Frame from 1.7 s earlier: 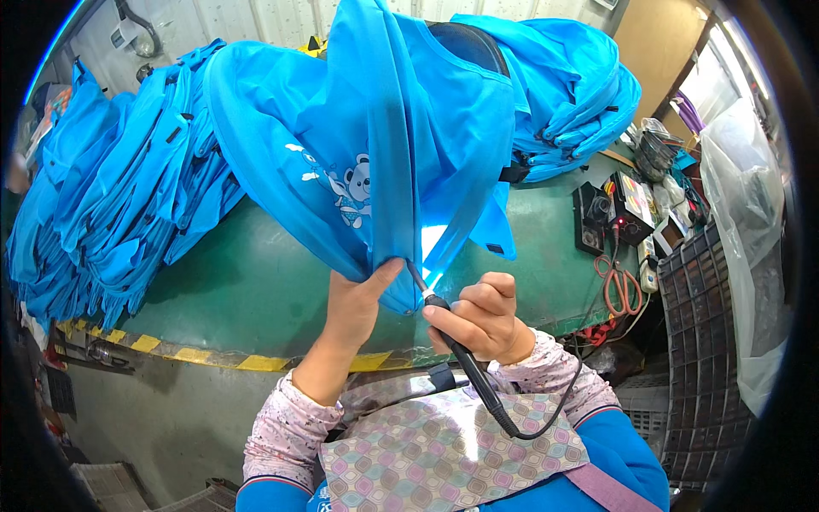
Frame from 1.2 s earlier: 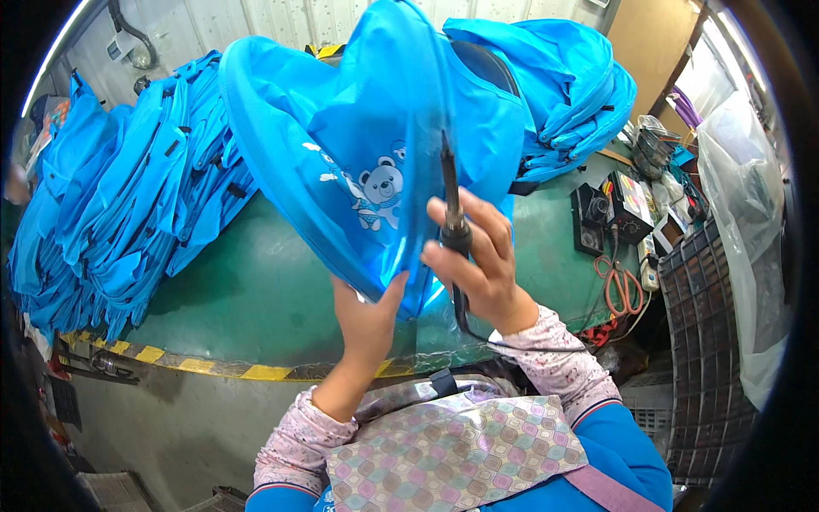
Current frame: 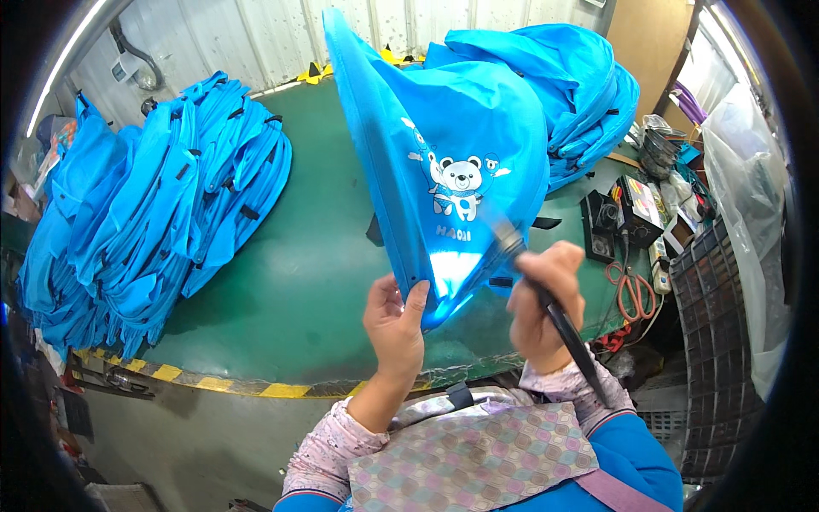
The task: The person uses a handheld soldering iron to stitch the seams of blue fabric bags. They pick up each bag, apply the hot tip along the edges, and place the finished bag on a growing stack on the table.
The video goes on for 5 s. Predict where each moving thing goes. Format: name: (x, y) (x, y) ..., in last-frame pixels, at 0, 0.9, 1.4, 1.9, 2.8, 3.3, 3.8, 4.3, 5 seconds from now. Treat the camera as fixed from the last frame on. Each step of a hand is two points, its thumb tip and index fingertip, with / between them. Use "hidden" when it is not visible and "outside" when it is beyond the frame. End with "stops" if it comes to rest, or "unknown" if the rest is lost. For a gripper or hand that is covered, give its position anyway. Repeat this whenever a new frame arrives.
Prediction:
black soldering iron: (535, 279) (602, 213) (589, 216) (556, 228) (515, 190) (534, 187) (527, 194) (516, 211) (512, 357)
blue fabric bag with bear print: (442, 166) (611, 18) (521, 48) (551, 92) stops
blue fabric bag with bear print: (147, 192) (147, 192) (147, 192) (150, 192) (146, 126) (372, 192) (400, 183) (400, 182) (389, 176)
left hand: (423, 286)/(409, 275) (488, 99)/(505, 66) (549, 130)/(561, 101) (136, 229)/(131, 209) unknown
right hand: (505, 278)/(519, 259) (560, 220)/(604, 199) (570, 212)/(585, 190) (535, 237)/(551, 205) (442, 246)/(525, 161) (479, 189)/(529, 154) (476, 201)/(513, 173) (463, 220)/(497, 194) (488, 352)/(497, 336)

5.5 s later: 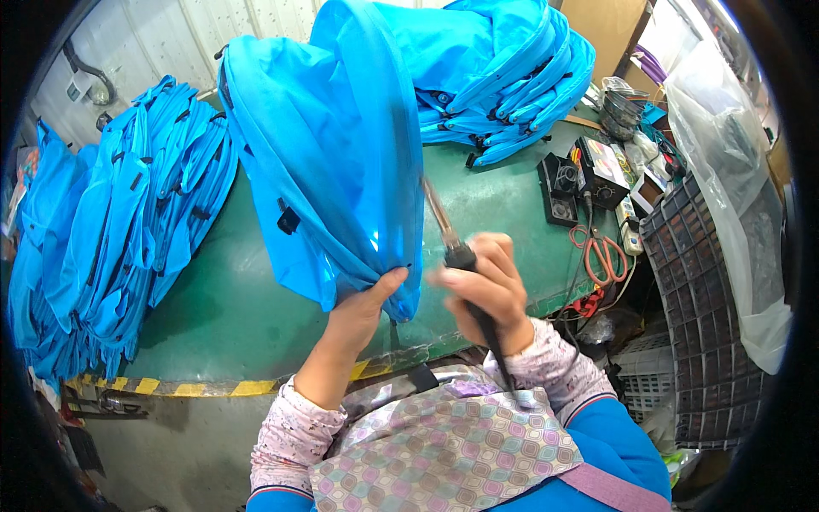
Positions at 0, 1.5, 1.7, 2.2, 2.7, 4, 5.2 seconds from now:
black soldering iron: (468, 282) (429, 335) (435, 301) (485, 149) (615, 122) (449, 318) (414, 323)
blue fabric bag with bear print: (333, 160) (352, 162) (346, 156) (353, 155) (314, 154) (353, 147) (381, 147)
left hand: (397, 273)/(387, 248) (386, 272)/(372, 254) (386, 271)/(377, 255) (237, 113)/(235, 113) (129, 49)/(158, 0) (381, 251)/(369, 232) (369, 256)/(367, 261)
right hand: (431, 297)/(425, 274) (400, 325)/(397, 306) (397, 306)/(401, 276) (457, 157)/(473, 130) (501, 141)/(588, 103) (425, 310)/(425, 296) (388, 319)/(386, 297)

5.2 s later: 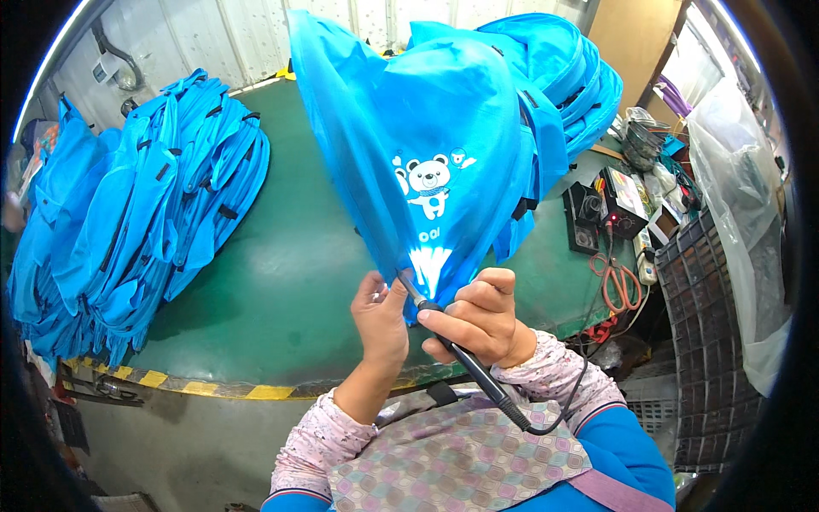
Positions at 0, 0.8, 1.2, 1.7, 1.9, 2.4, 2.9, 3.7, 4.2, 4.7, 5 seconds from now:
black soldering iron: (450, 340) (555, 201) (587, 197) (565, 205) (573, 201) (555, 217) (503, 225) (546, 253) (494, 236) (464, 220) (508, 188)
blue fabric bag with bear print: (429, 166) (430, 143) (466, 27) (472, 67) (471, 60) stops
blue fabric bag with bear print: (122, 205) (122, 205) (122, 205) (122, 205) (122, 205) (117, 231) (91, 140) (279, 184) (308, 194) (324, 192) (352, 186)
left hand: (403, 272)/(400, 276) (425, 280)/(392, 246) (416, 141)/(419, 96) (514, 115)/(522, 100) (498, 136)/(498, 100) (117, 284)/(108, 263) unknown
right hand: (424, 335)/(425, 314) (534, 187)/(567, 167) (525, 202)/(582, 173) (542, 203)/(562, 183) (557, 191)/(565, 173) (536, 213)/(546, 185) (457, 243)/(475, 208) (586, 283)/(564, 213) (425, 299)/(465, 245) (395, 252)/(438, 217) (439, 211)/(504, 166)

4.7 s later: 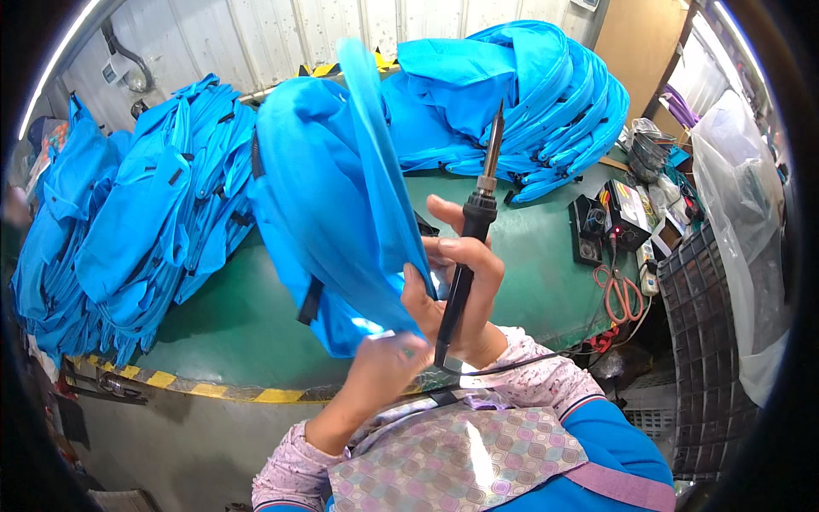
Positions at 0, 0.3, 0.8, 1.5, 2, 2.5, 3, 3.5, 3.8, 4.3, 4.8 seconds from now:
black soldering iron: (473, 237) (515, 206) (545, 254) (491, 361) (518, 331) (503, 244) (496, 294) (471, 354) (529, 313) (554, 206) (644, 171)
blue fabric bag with bear print: (339, 205) (365, 199) (388, 193) (390, 188) (394, 186) (423, 197) (415, 193) (420, 187) (421, 190) (423, 194) (335, 176)
left hand: (429, 355)/(418, 350) (415, 310)/(409, 291) (436, 311)/(425, 282) (436, 293)/(427, 276) (441, 295)/(432, 278) (420, 304)/(413, 276) (431, 299)/(420, 274) (429, 293)/(424, 281) (430, 297)/(422, 281) (372, 107)/(339, 100) (204, 19)/(237, 0)
right hand: (407, 266)/(449, 235) (450, 227)/(513, 186) (469, 272)/(517, 248) (473, 353)/(478, 344) (490, 333)/(503, 317) (455, 269)/(477, 241) (469, 296)/(478, 286) (447, 344)/(453, 329) (494, 301)/(504, 284) (514, 208)/(548, 185) (543, 183)/(646, 153)

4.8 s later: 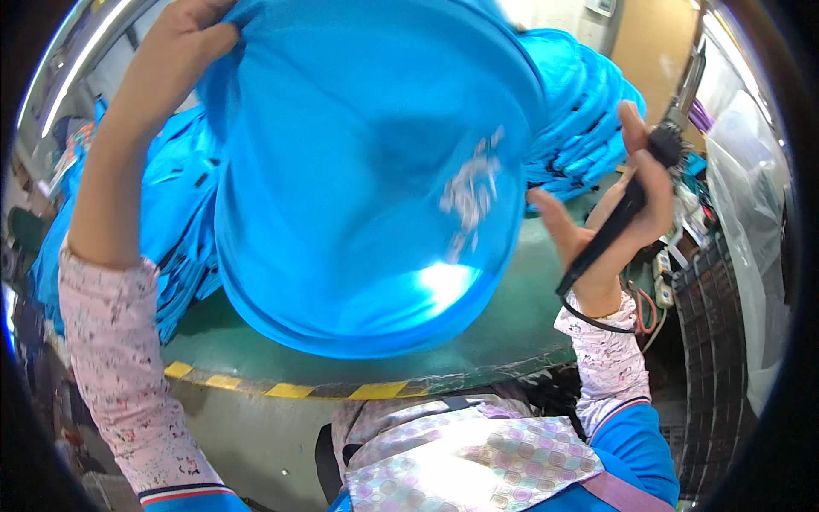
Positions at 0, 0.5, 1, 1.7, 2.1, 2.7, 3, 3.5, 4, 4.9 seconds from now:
black soldering iron: (644, 182) (535, 182) (563, 196) (502, 374) (498, 361) (520, 334) (488, 361) (537, 320) (548, 186) (617, 238)
blue fabric bag with bear print: (371, 179) (374, 227) (400, 205) (440, 195) (443, 195) (452, 194) (467, 197) (467, 194) (462, 155) (536, 101)
left hand: (258, 34)/(287, 20) (236, 205)/(231, 199) (407, 320)/(407, 281) (457, 301)/(441, 266) (458, 298)/(448, 273) (442, 308)/(436, 301) (446, 302)/(438, 300) (446, 303)/(430, 288) (458, 296)/(441, 258) (602, 126)/(606, 111)
right hand: (550, 194)/(642, 164) (491, 196)/(522, 158) (508, 194)/(558, 168) (480, 365)/(487, 352) (476, 341)/(482, 329) (483, 354)/(497, 320) (462, 357)/(466, 338) (507, 312)/(517, 296) (499, 213)/(548, 167) (600, 236)/(615, 221)

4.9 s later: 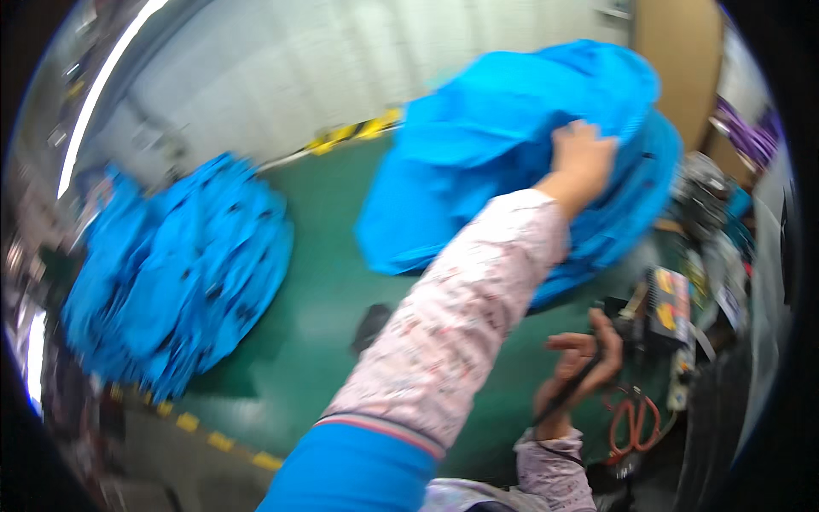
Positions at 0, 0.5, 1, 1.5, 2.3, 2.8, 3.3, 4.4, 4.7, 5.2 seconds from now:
black soldering iron: (599, 352) (567, 381) (459, 387) (409, 411) (468, 373) (435, 377) (434, 504) (397, 422) (403, 428) (395, 492)
blue fabric bag with bear print: (512, 141) (448, 248) stops
blue fabric bag: (179, 275) (179, 275) (160, 292) (107, 263) (318, 337) (319, 337) (328, 326) (360, 329) (358, 333) (362, 322)
left hand: (599, 164)/(603, 141) (217, 305)/(216, 287) (182, 341)/(176, 323) (25, 237)/(34, 229) (283, 444)/(283, 442) (376, 418)/(382, 401) (399, 421)/(403, 390) (384, 423)/(386, 394) (392, 426)/(394, 397) (388, 416)/(384, 399)
right hand: (571, 357)/(603, 321) (544, 380)/(574, 343) (436, 396)/(441, 379) (396, 411)/(382, 403) (409, 358)/(463, 335) (376, 368)/(403, 356) (418, 488)/(419, 484) (373, 422)/(370, 420) (389, 418)/(371, 428) (379, 477)/(375, 472)

